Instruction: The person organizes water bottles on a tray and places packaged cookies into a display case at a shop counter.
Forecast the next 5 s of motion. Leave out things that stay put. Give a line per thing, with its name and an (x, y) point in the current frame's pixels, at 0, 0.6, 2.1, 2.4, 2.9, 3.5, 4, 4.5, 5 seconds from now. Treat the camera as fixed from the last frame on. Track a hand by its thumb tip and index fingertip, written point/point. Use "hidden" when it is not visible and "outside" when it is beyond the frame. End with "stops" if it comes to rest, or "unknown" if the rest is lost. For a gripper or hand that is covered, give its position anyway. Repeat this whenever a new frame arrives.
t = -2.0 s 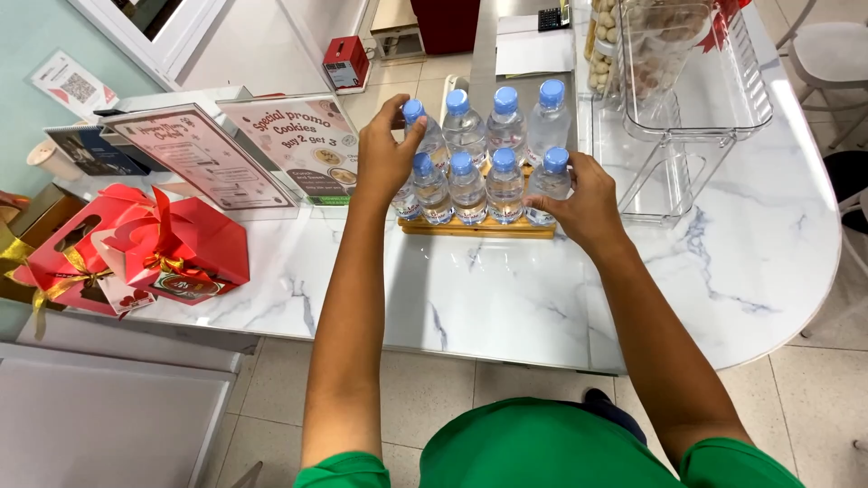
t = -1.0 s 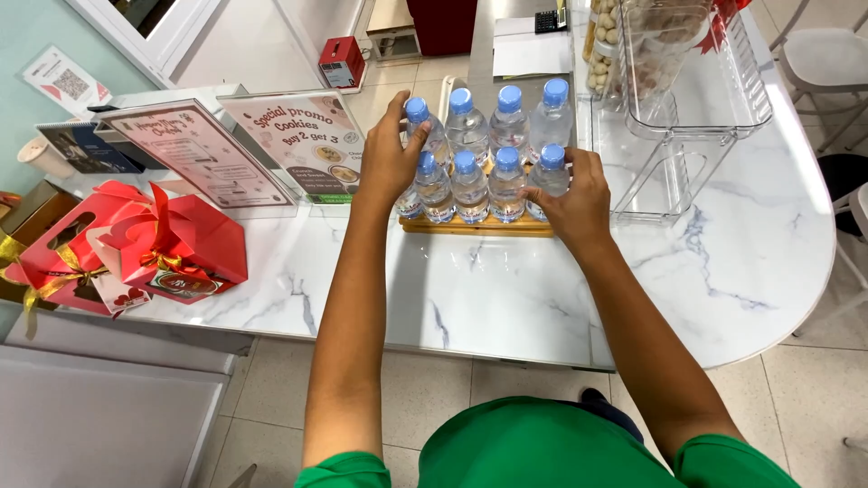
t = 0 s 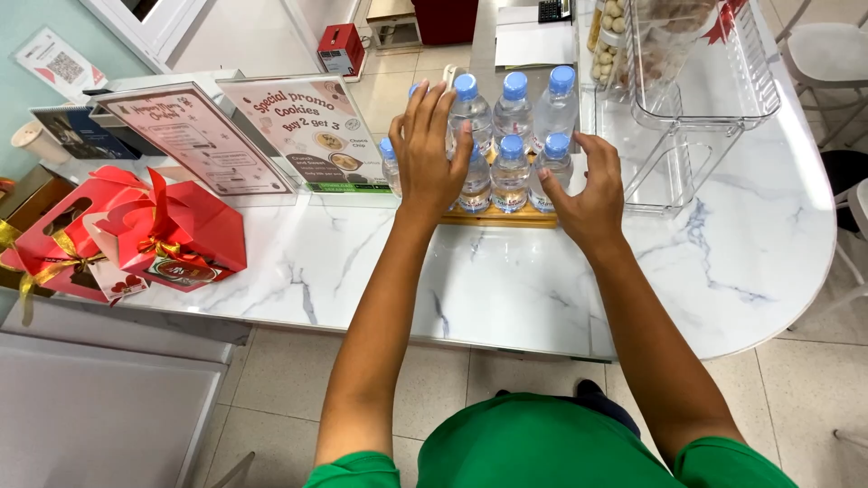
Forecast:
left hand: (464, 128)/(451, 93) (758, 129)/(765, 62) outside outside outside outside outside outside outside
right hand: (541, 174)/(577, 134) (802, 162)/(862, 113) outside outside outside outside outside outside outside

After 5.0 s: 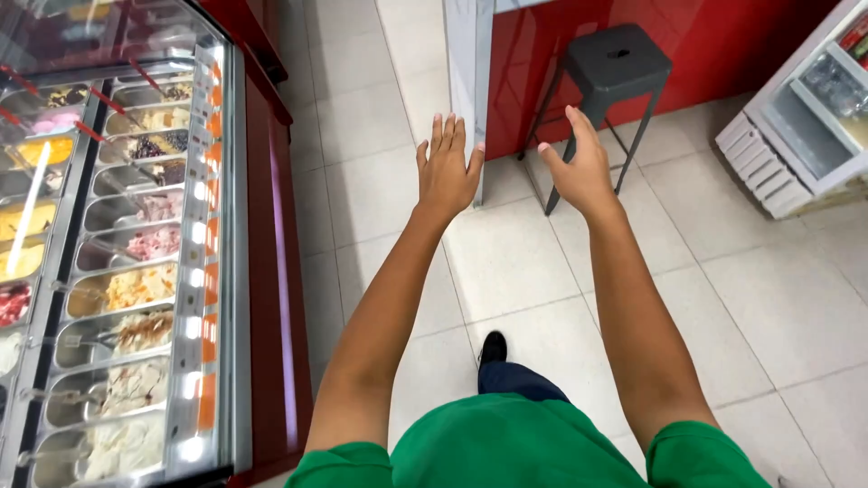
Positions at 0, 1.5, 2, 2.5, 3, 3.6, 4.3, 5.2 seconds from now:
frosted water bottle with blue cap: hidden outside outside outside (244, 103) (178, 463) outside hidden
left hand: (480, 145)/(459, 120) outside outside outside (265, 113)/(254, 124) (241, 398)/(216, 465) outside unknown
right hand: (543, 145)/(570, 106) outside outside outside (262, 132)/(235, 117) (231, 418)/outside outside unknown

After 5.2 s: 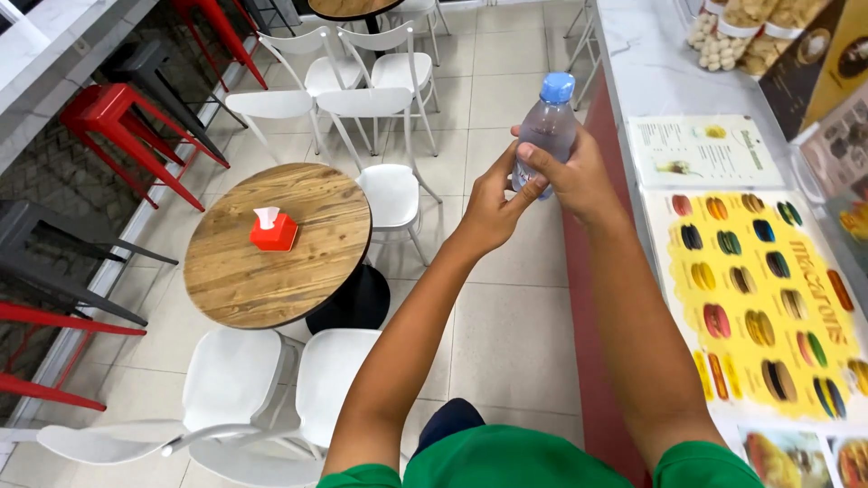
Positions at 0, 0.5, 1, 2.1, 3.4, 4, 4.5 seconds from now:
frosted water bottle with blue cap: (547, 133) (511, 5) outside outside outside outside outside
left hand: (547, 177)/(535, 139) (508, 37)/(503, 25) outside outside outside outside outside
right hand: (524, 147)/(531, 123) (491, 8)/(499, 5) outside outside outside outside outside

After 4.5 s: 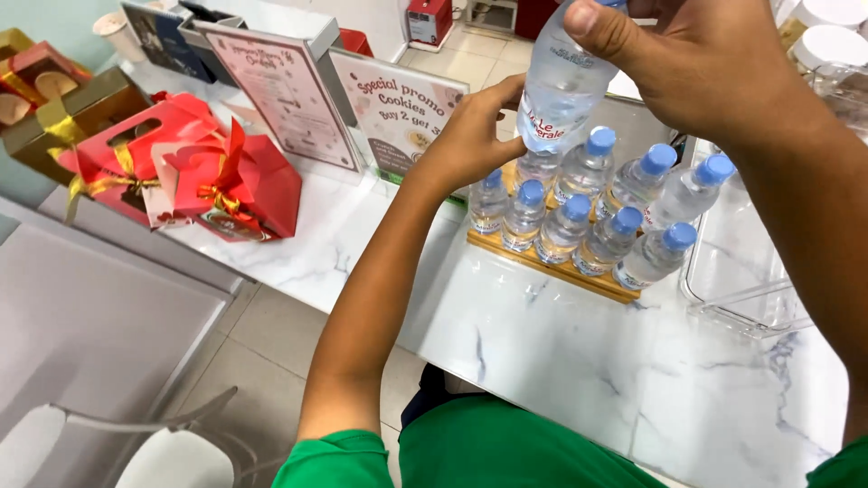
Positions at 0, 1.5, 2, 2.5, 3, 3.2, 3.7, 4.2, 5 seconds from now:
frosted water bottle with blue cap: (567, 75) (507, 89) (508, 99) (506, 121) (499, 138) (498, 139) (501, 130) (511, 137) (513, 134)
left hand: (534, 141)/(540, 77) (525, 127)/(507, 34) (521, 135)/(510, 59) (512, 149)/(512, 89) (510, 159)/(506, 113) (511, 156)/(509, 114) (529, 126)/(525, 104) (549, 123)/(546, 112) (550, 122)/(548, 117)
right hand: (576, 25)/(582, 16) (661, 172)/(672, 128) (534, 159)/(536, 126) (527, 153)/(546, 128) (528, 155)/(545, 130) (526, 152)/(543, 127) (572, 133)/(589, 99) (692, 189)/(700, 165) (704, 201)/(704, 162)

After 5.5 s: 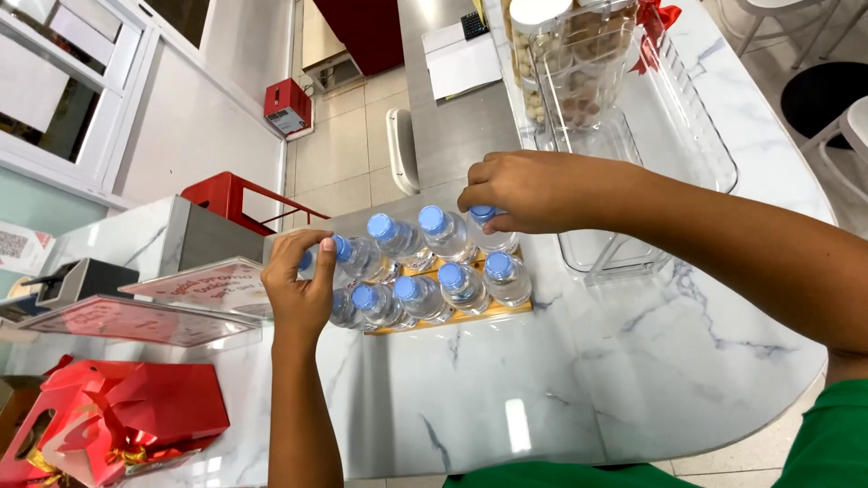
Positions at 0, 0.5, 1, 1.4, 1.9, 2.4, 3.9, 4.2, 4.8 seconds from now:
frosted water bottle with blue cap: (309, 264) (309, 267) (310, 269) (310, 269) (299, 264) (311, 260) (336, 254) (343, 252) (343, 245)
clear water bottle with blue cap: (359, 259) (359, 259) (355, 254) (354, 254) (362, 256) (363, 254) (380, 242) stops
left hand: (332, 240)/(329, 236) (337, 246)/(325, 232) (344, 255)/(325, 233) (339, 259)/(323, 233) (301, 249)/(296, 228) (306, 249)/(299, 228) (326, 333)/(325, 300) (323, 321)/(326, 285) (326, 374)/(303, 342)
right hand: (492, 239)/(465, 211) (434, 249)/(416, 211) (374, 249)/(363, 220) (375, 250)/(366, 225) (337, 274)/(329, 244) (340, 270)/(321, 245) (290, 285)/(282, 255) (287, 289)/(282, 254) (274, 340)/(252, 310)

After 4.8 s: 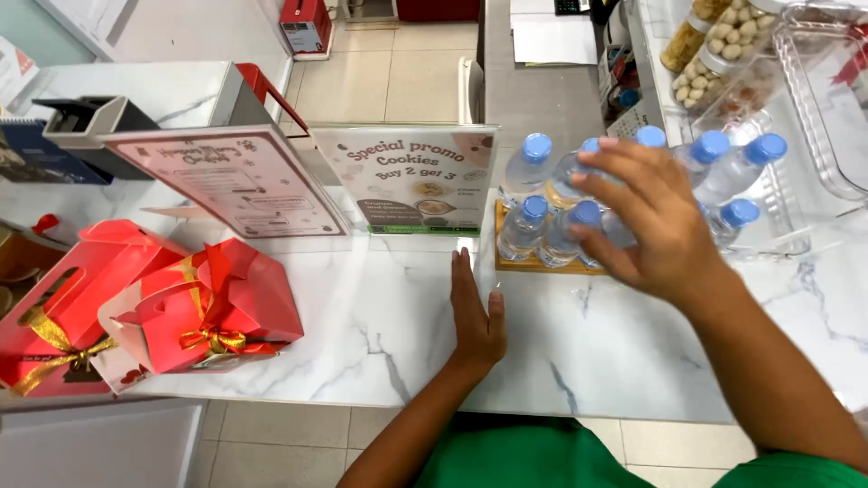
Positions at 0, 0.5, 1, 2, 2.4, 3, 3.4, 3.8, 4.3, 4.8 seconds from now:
left hand: (496, 292)/(463, 254) (667, 373)/(660, 320) outside outside outside outside outside outside outside outside
right hand: (568, 225)/(576, 182) (772, 357)/(791, 338) outside outside outside outside outside outside outside outside

